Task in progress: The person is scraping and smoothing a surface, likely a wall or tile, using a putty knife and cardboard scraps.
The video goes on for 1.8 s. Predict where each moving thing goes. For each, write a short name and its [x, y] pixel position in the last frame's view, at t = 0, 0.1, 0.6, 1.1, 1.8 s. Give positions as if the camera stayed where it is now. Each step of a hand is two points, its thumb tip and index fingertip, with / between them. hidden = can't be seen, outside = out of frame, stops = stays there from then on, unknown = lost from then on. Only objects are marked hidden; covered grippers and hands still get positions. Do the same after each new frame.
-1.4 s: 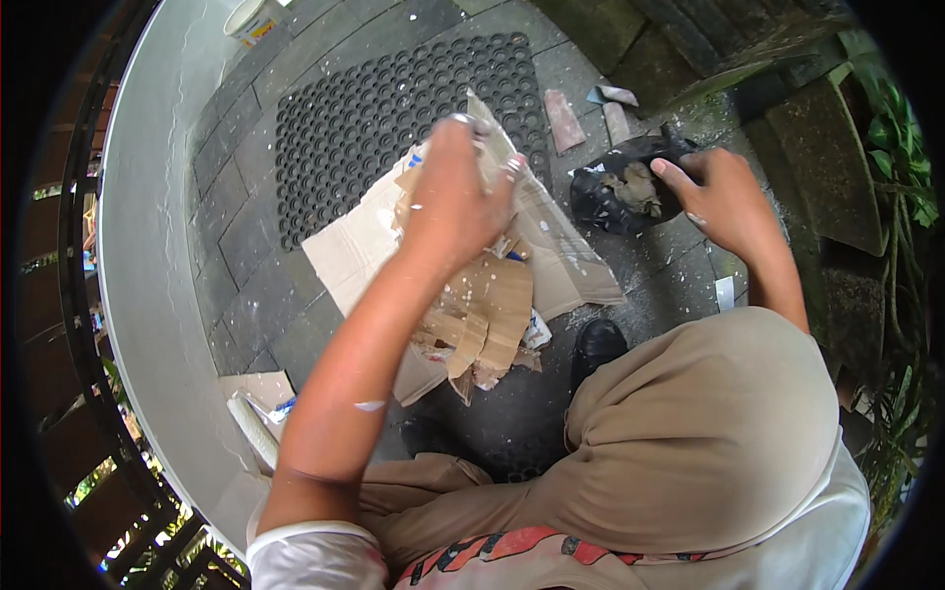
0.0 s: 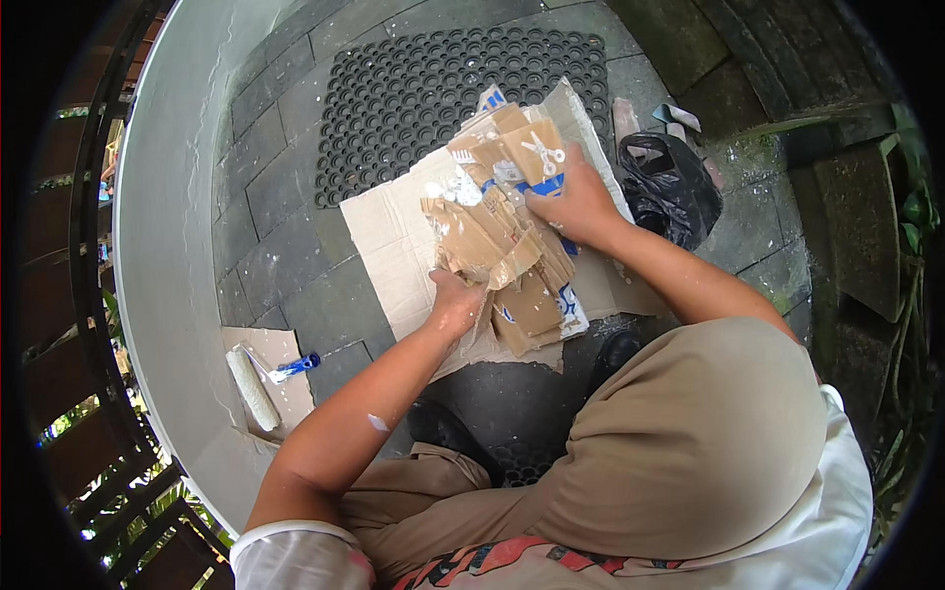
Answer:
bundle of brown cardboard scraps: [505, 224] [506, 224] [500, 223] [513, 241] [521, 247]
left hand: [502, 272]/[462, 260] [504, 270]/[449, 248] [504, 248]/[437, 215] [508, 219]/[481, 190] [524, 220]/[496, 179]
right hand: [534, 198]/[561, 162] [535, 197]/[566, 159] [516, 217]/[551, 152] [512, 252]/[561, 159] [529, 242]/[578, 168]

